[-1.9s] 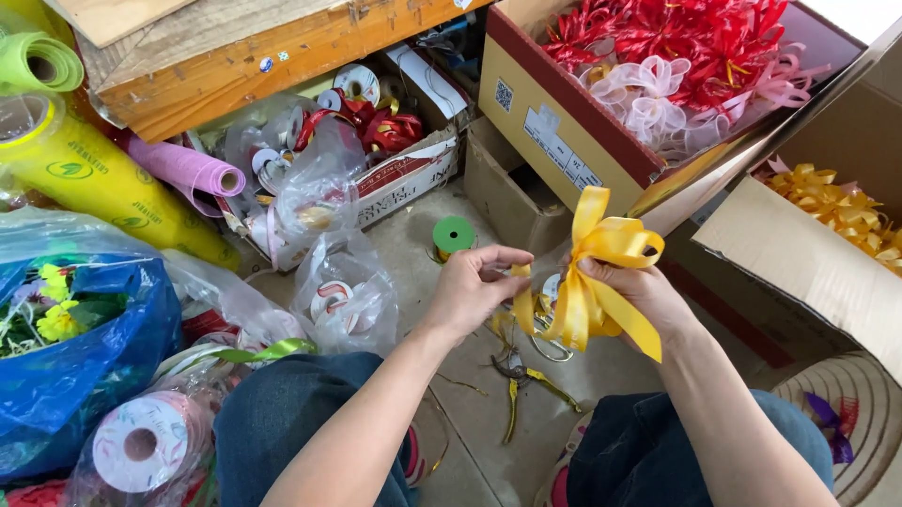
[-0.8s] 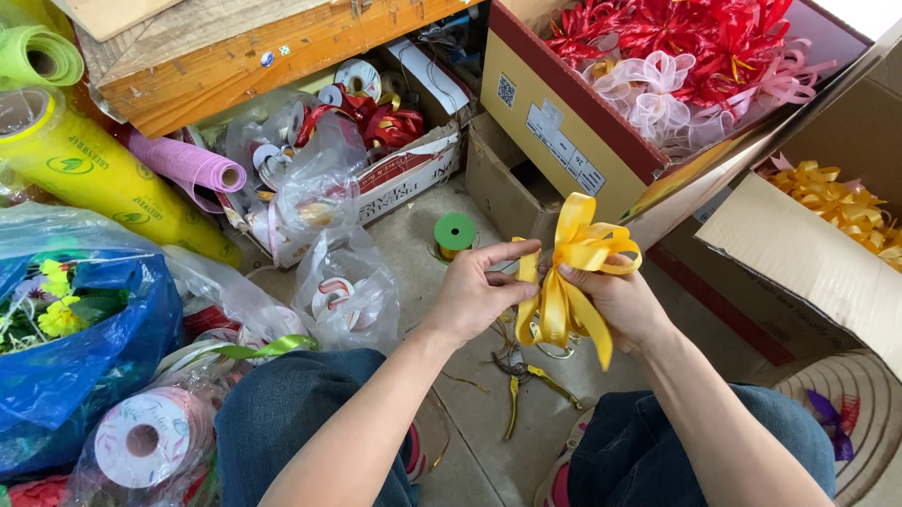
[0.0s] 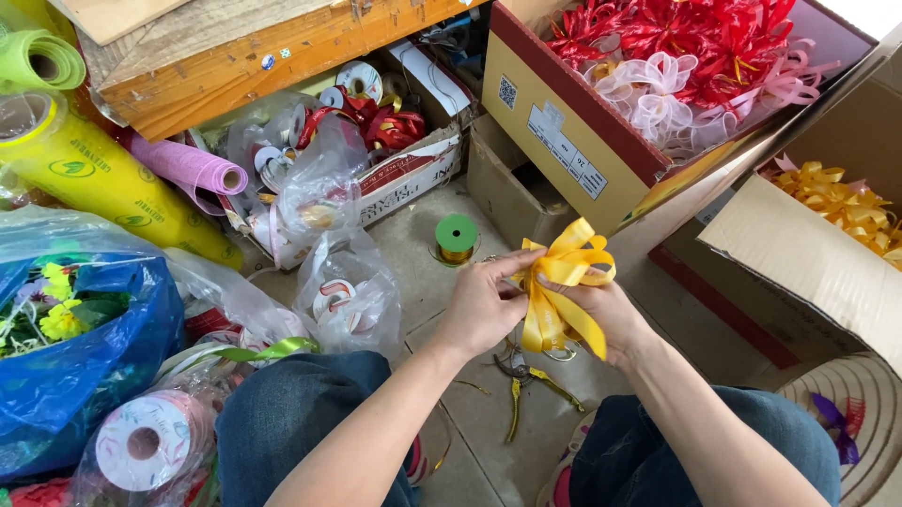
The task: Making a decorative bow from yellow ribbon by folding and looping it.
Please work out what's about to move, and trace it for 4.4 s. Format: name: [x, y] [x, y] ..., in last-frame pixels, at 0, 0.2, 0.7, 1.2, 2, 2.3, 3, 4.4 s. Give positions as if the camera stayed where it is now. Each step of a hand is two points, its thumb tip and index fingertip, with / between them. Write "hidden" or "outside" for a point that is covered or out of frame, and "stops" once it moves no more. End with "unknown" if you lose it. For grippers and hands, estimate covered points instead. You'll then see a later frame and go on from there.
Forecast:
yellow ribbon bow: [564, 284] [563, 291] [561, 275] [549, 275] [530, 278] [452, 201] [409, 199] [515, 259]
gold twist tie: [445, 442] [445, 442] [445, 442] [445, 442] [445, 442] [445, 442] [437, 396] [544, 266]
left hand: [528, 299]/[546, 254] [537, 299]/[548, 253] [540, 275]/[536, 265] [550, 271]/[530, 257] [517, 279]/[514, 264] [434, 207]/[440, 193] [400, 204]/[399, 193] [524, 260]/[504, 250]
right hand: [538, 272]/[540, 260] [538, 278]/[540, 262] [535, 269]/[540, 253] [537, 268]/[533, 250] [534, 262]/[537, 241] [516, 311]/[515, 302] [448, 407]/[449, 409] [540, 282]/[535, 271]

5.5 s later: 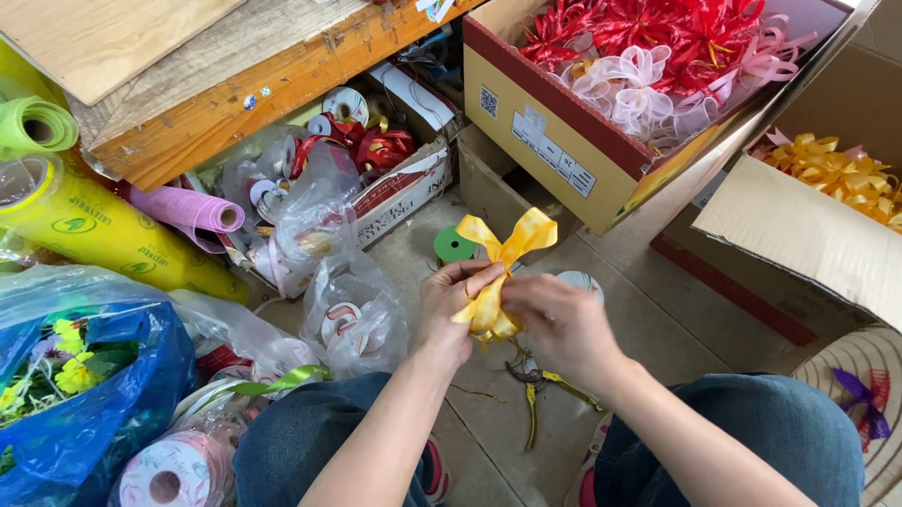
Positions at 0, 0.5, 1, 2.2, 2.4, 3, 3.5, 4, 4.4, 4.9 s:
yellow ribbon bow: [498, 273] [522, 283] [523, 283] [509, 273] [511, 273] [521, 277] [542, 284] [542, 291] [539, 257] [564, 263]
gold twist tie: [493, 289] [507, 284] [522, 279] [519, 269] [514, 267] [527, 269] [541, 260] [543, 253] [555, 246] [556, 278]
left hand: [509, 262]/[496, 262] [508, 283]/[513, 272] [525, 283]/[528, 271] [509, 260]/[505, 253] [512, 264]/[506, 256] [526, 264]/[520, 259] [559, 290]/[546, 266] [558, 292]/[545, 278] [538, 279]/[539, 269] [545, 279]/[550, 274]
right hand: [510, 302]/[493, 295] [515, 287]/[507, 277] [534, 267]/[531, 274] [531, 272]/[535, 255] [526, 279]/[527, 271] [540, 273]/[551, 285] [555, 260]/[548, 265] [551, 259]/[546, 264] [561, 252]/[555, 253] [565, 269]/[560, 267]

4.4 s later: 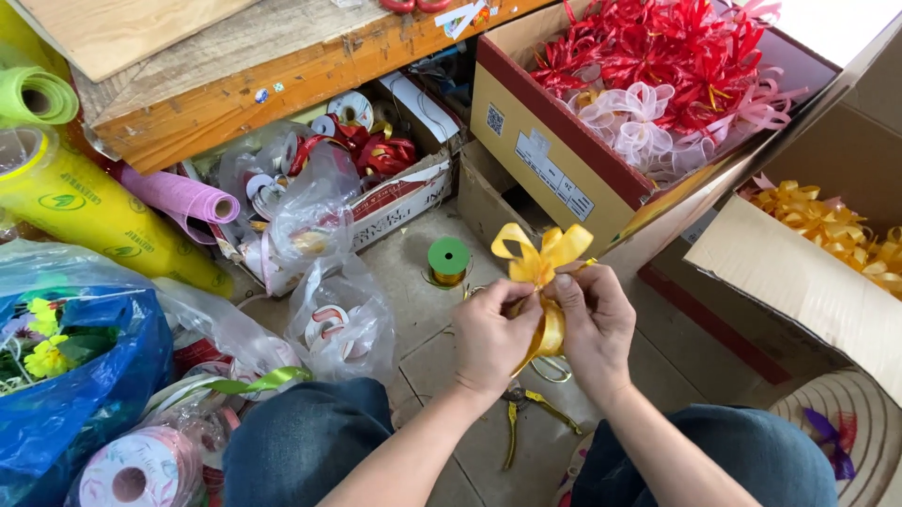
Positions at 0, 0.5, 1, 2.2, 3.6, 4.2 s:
yellow ribbon bow: [541, 277] [564, 285] [523, 285] [529, 290] [536, 284] [541, 290]
gold twist tie: [575, 269] [559, 301] [547, 288] [536, 291] [558, 275] [572, 289]
left hand: [538, 300]/[540, 290] [546, 300]/[551, 295] [519, 291]/[518, 283] [530, 297]/[528, 290] [536, 300]/[534, 295] [537, 303]/[538, 298]
right hand: [564, 274]/[558, 275] [565, 292]/[560, 290] [535, 294]/[538, 279] [542, 287]/[540, 292] [549, 295]/[552, 300] [577, 287]/[562, 295]

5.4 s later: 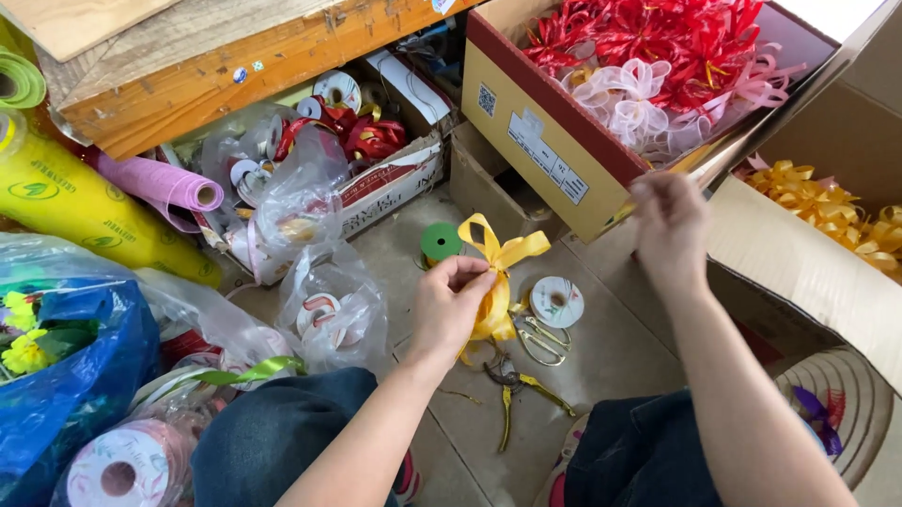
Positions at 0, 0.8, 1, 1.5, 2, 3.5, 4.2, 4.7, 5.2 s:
yellow ribbon bow: [495, 272] [447, 244] [443, 243] [439, 245] [483, 247] [515, 282] [525, 289] [521, 272] [532, 279]
left hand: [495, 278]/[492, 270] [446, 242]/[439, 235] [442, 245]/[436, 238] [433, 242]/[433, 231] [475, 256]/[470, 241] [534, 276]/[501, 245] [555, 302]/[527, 271] [521, 279]/[504, 258] [543, 289]/[521, 267]
right hand: [636, 188]/[633, 187] [535, 205]/[534, 202] [532, 205]/[531, 203] [516, 193]/[520, 195] [528, 250]/[515, 237] [525, 281]/[526, 239] [553, 234]/[553, 248] [530, 265]/[531, 254] [537, 245]/[541, 250]

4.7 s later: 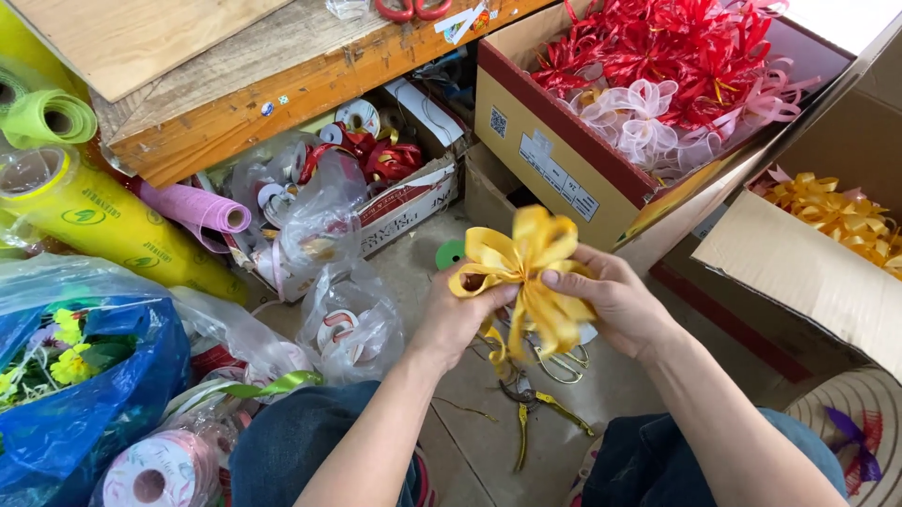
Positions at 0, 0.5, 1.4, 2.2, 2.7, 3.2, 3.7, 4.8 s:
yellow ribbon bow: [527, 282] [537, 288] [540, 282] [624, 233] [395, 309] [395, 239] [385, 248] [454, 265]
gold-handled scissors: [561, 363] [561, 363] [561, 363] [561, 363] [561, 363] [561, 363] [554, 364] [551, 346]
curly yellow ribbon strand: hidden hidden hidden [526, 327] [483, 316] [461, 315] [463, 321] [516, 307]
left hand: [528, 288]/[512, 269] [548, 298]/[527, 277] [537, 307]/[526, 289] [506, 337]/[505, 306] [417, 268]/[415, 232] [369, 260]/[360, 228] [379, 259]/[370, 225] [474, 300]/[473, 216]
right hand: [535, 275]/[537, 265] [541, 255]/[547, 261] [519, 267]/[539, 276] [627, 215]/[637, 226] [557, 285]/[561, 277] [570, 369]/[561, 352] [562, 384]/[572, 367] [556, 379]/[518, 361]

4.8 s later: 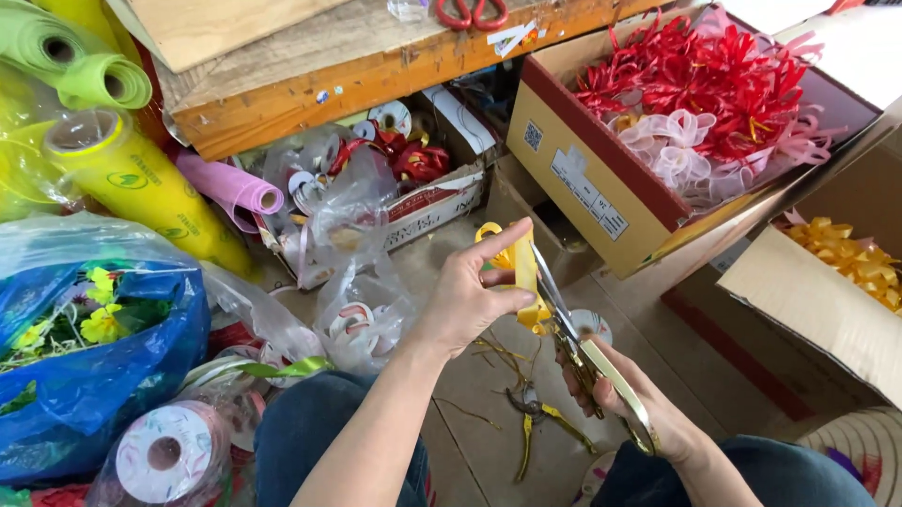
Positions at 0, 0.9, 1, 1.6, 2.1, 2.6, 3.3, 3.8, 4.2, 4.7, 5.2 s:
yellow ribbon bow: [510, 265] [504, 271] [500, 270] [459, 228] [502, 253] [492, 248] [538, 329] outside hidden hidden hidden
gold-handled scissors: [585, 355] [579, 350] [578, 349] [568, 357] [568, 349] [566, 346] [660, 399] [726, 383] [614, 369] [578, 337] [556, 334]
curly yellow ribbon strand: [536, 318] [535, 318] [530, 316] [532, 308] [533, 302] [543, 278] [510, 373] [510, 373] [510, 373] [510, 373] [505, 362]
left hand: [529, 300]/[532, 221] [530, 295]/[525, 219] [529, 296]/[524, 219] [511, 256]/[495, 198] [522, 265]/[508, 210] [522, 266]/[502, 211] [579, 257]/[574, 279] outside [573, 274]/[566, 255] [494, 244]/[491, 234] [504, 258]/[503, 247]
right hand: [602, 383]/[555, 366] [588, 374]/[565, 381] [590, 376]/[565, 384] [598, 371]/[536, 391] [578, 355]/[526, 366] [567, 350]/[541, 382] [591, 397]/[627, 411] [599, 394]/[625, 416] [577, 382]/[593, 398] [577, 372]/[595, 369] [533, 335]/[534, 329]

